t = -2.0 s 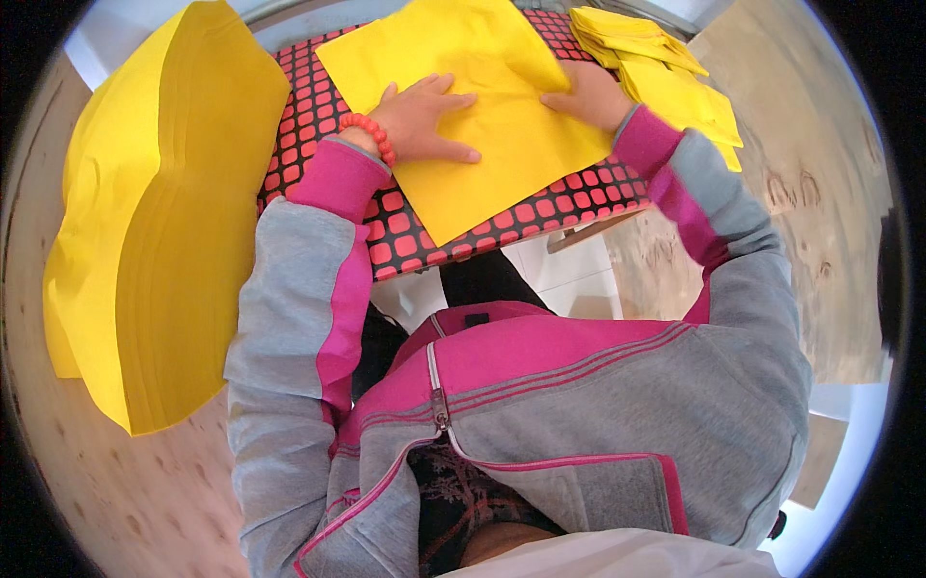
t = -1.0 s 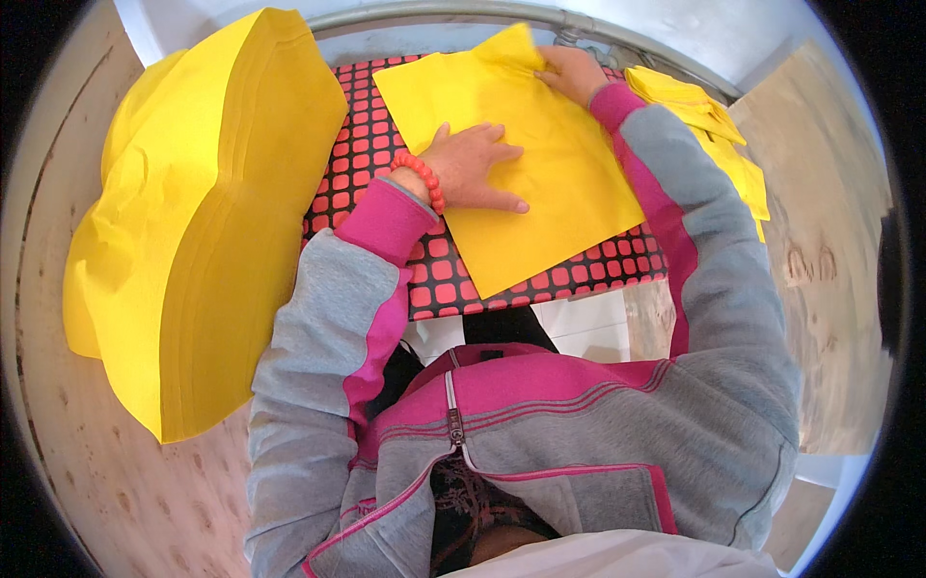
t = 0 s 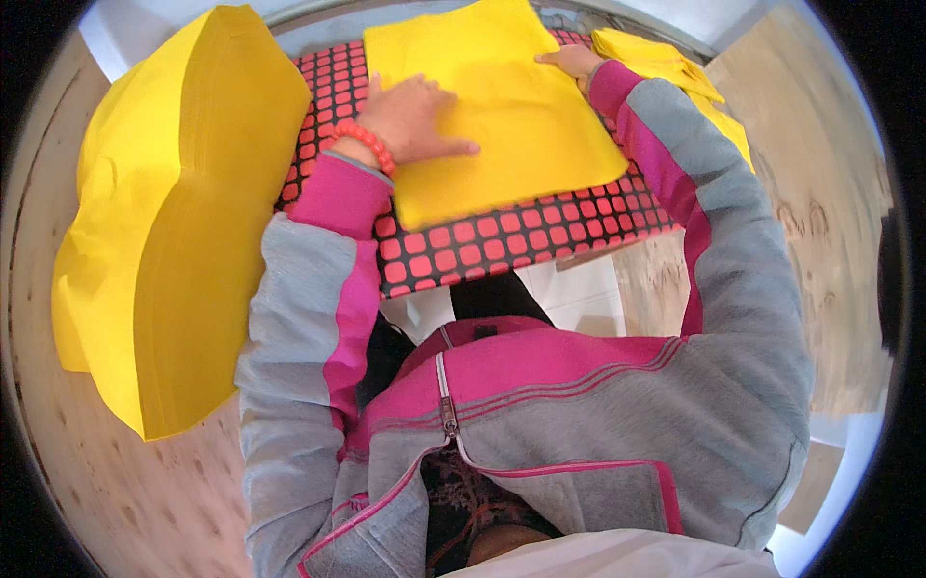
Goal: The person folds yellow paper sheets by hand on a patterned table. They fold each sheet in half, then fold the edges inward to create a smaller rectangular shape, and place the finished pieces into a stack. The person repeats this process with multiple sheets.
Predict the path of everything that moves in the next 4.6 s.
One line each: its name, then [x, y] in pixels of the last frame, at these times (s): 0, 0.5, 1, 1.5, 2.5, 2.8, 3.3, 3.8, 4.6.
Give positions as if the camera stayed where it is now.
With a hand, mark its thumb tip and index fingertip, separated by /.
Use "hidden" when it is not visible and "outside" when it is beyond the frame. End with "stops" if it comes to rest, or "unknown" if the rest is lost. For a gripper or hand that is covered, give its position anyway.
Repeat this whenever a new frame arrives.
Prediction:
yellow paper sheets: [485, 110] [462, 119] [500, 155] [519, 166] [500, 162] [479, 153] [467, 147] [492, 136] [478, 136]
left hand: [468, 154]/[445, 103] [530, 212]/[519, 145] [479, 214]/[474, 212] [460, 222]/[460, 218] [486, 116]/[500, 151] [363, 136]/[413, 191] [344, 201]/[349, 188] [344, 176]/[349, 165] [344, 180]/[325, 154]
right hand: [533, 58]/[537, 61] [565, 109]/[553, 102] [561, 288]/[555, 284] [530, 274]/[537, 229] [590, 217]/[574, 198] [577, 175]/[564, 163] [563, 149]/[556, 133] [606, 153]/[607, 146] [604, 137]/[610, 121]

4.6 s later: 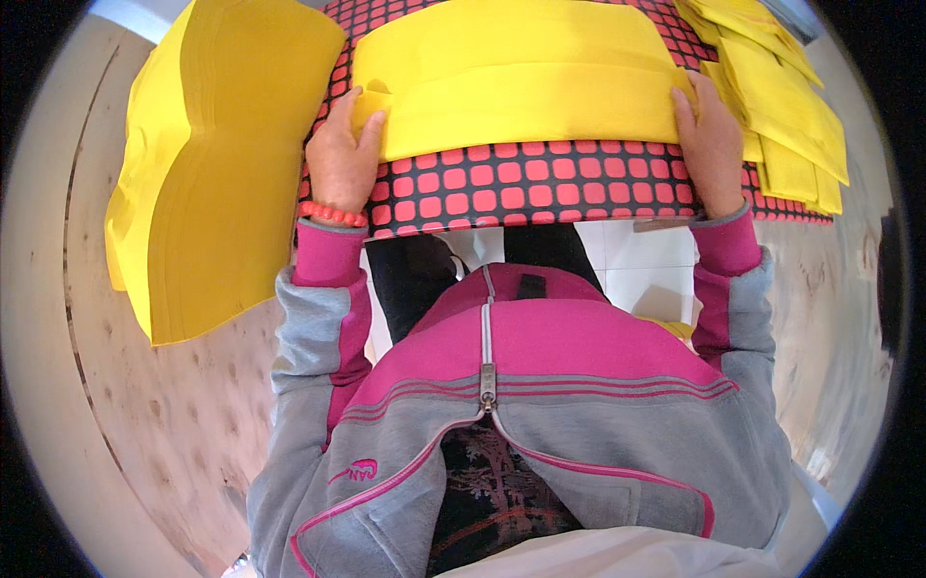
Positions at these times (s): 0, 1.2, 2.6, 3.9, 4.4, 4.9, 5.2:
yellow paper sheets: [521, 72] [513, 82] [530, 77] [535, 76] [543, 63] [562, 99] [533, 163]
left hand: [377, 115]/[358, 89] [552, 173]/[537, 99] [431, 165]/[396, 104] [451, 159]/[446, 98] [474, 120]/[512, 93] [510, 211]/[525, 198] [476, 211]/[492, 192]
right hand: [677, 90]/[686, 73] [676, 91]/[685, 72] [630, 174]/[671, 124] [662, 163]/[698, 127] [639, 133]/[631, 101] [621, 233]/[627, 226] [489, 317]/[501, 299]

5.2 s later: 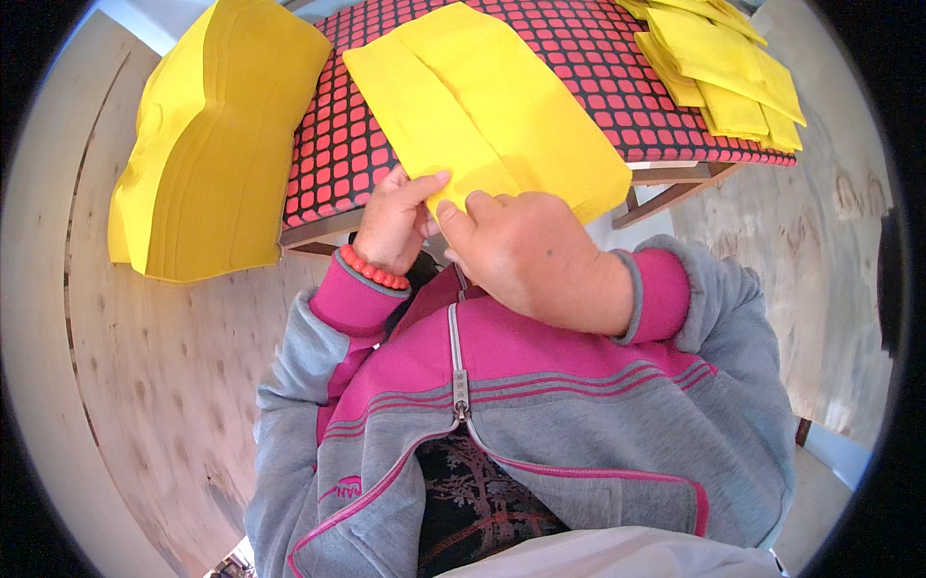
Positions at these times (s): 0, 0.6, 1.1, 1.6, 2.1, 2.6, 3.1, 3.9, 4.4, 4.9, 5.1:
yellow paper sheets: [485, 118] [471, 162] [485, 106] [473, 108] [465, 92] [480, 97] [485, 95] [470, 80] [469, 79] [464, 86] [462, 85]
left hand: [441, 169]/[456, 157] [391, 177]/[419, 154] [418, 66]/[430, 43] [434, 173]/[430, 119] [362, 161]/[385, 126] [347, 167]/[363, 148] [347, 159]/[352, 151] [333, 142]/[333, 127] [338, 128]/[332, 136] [341, 118]/[322, 104] [337, 117]/[311, 101]
right hand: [458, 252]/[468, 234] [539, 177]/[523, 158] [455, 161]/[452, 147] [475, 157]/[466, 137] [521, 136]/[513, 123] [567, 169]/[562, 110] [531, 146]/[529, 126] [609, 73]/[599, 65] [602, 61]/[605, 60] [597, 58]/[598, 39] [597, 60]/[598, 37]

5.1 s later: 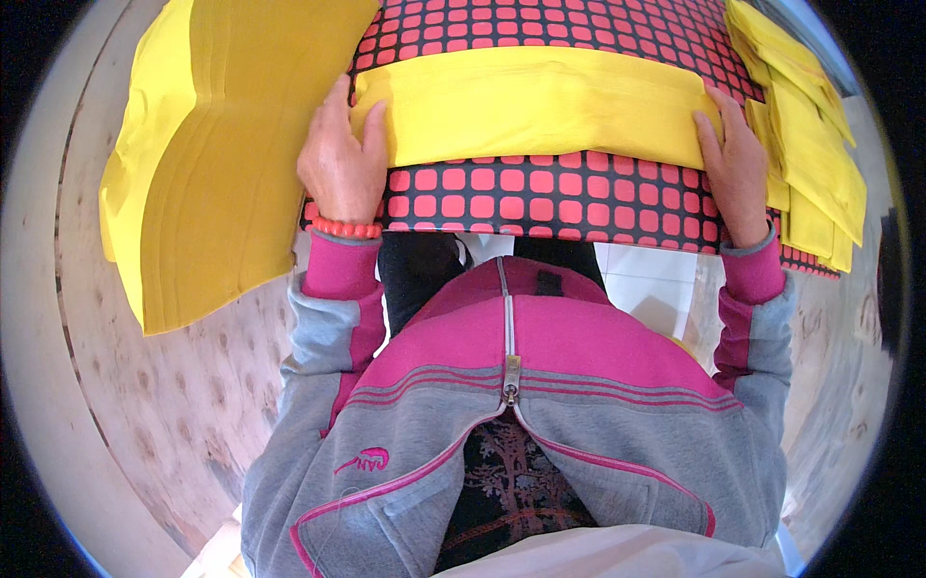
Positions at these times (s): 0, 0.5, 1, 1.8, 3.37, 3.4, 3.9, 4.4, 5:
yellow paper sheets: [543, 101] [543, 100] [544, 100] [561, 102] stops
left hand: [376, 105]/[345, 77] [584, 184]/[586, 102] [576, 168]/[577, 83] [561, 168]/[569, 86] [564, 143]/[568, 84] [564, 141]/[567, 85] [558, 142]/[567, 85] [555, 142]/[574, 91] [552, 136]/[573, 91]
right hand: [700, 114]/[708, 87] [703, 111]/[710, 85] [706, 112]/[714, 84] [626, 156]/[623, 107] [610, 182]/[634, 168] [612, 185]/[636, 173] [668, 179]/[689, 172] [588, 199]/[602, 165] [682, 187]/[699, 178]

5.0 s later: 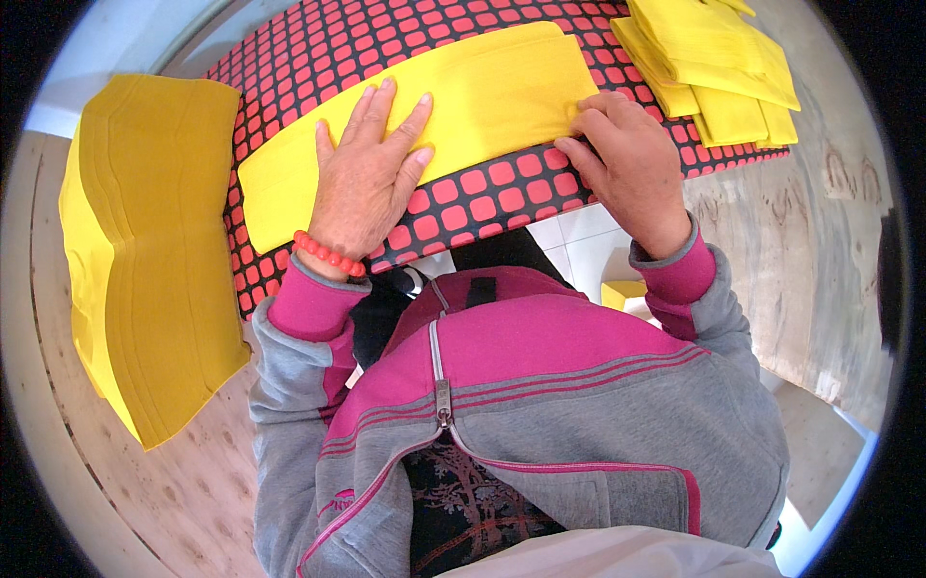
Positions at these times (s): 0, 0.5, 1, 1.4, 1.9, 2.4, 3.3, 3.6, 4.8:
yellow paper sheets: [420, 116] [410, 120] [400, 131] [405, 127] [419, 120] [422, 113] [410, 118] [402, 119] [413, 115]
left hand: [420, 151]/[425, 100] [426, 151]/[430, 98] [390, 223]/[357, 188] [412, 162]/[402, 113] [424, 141]/[416, 84] [442, 151]/[417, 83] [346, 170]/[288, 130] [443, 104]/[386, 57] [354, 144]/[313, 106]
right hand: [567, 142]/[581, 124] [461, 81]/[450, 52] [471, 118]/[459, 60] [464, 129]/[452, 63] [525, 176]/[530, 130] [563, 149]/[578, 131] [522, 56]/[523, 18] [524, 58]/[520, 19] [431, 91]/[414, 58]

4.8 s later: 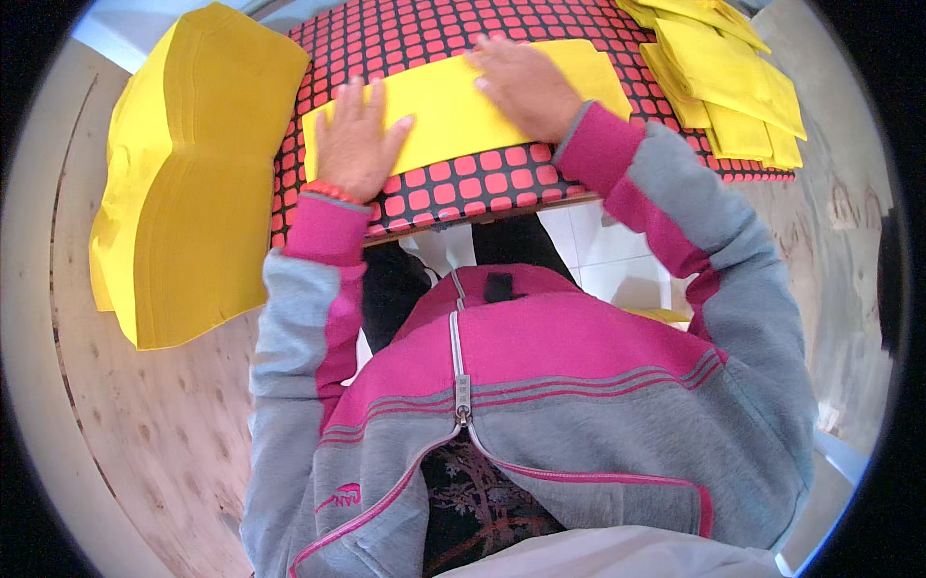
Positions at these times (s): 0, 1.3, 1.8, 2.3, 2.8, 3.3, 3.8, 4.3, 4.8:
yellow paper sheets: [463, 104] [472, 205] [419, 49] [417, 48] [447, 103] [447, 106] [447, 107] [449, 104] [450, 125]
left hand: [407, 121]/[374, 82] [423, 232]/[461, 199] [348, 7]/outside [395, 54]/[406, 35] [416, 153]/[413, 133] [462, 159]/[456, 104] [488, 190]/[465, 116] [485, 211]/[470, 122] [435, 254]/[436, 188]
right hand: [483, 85]/[471, 56] [461, 96]/[439, 157] unknown

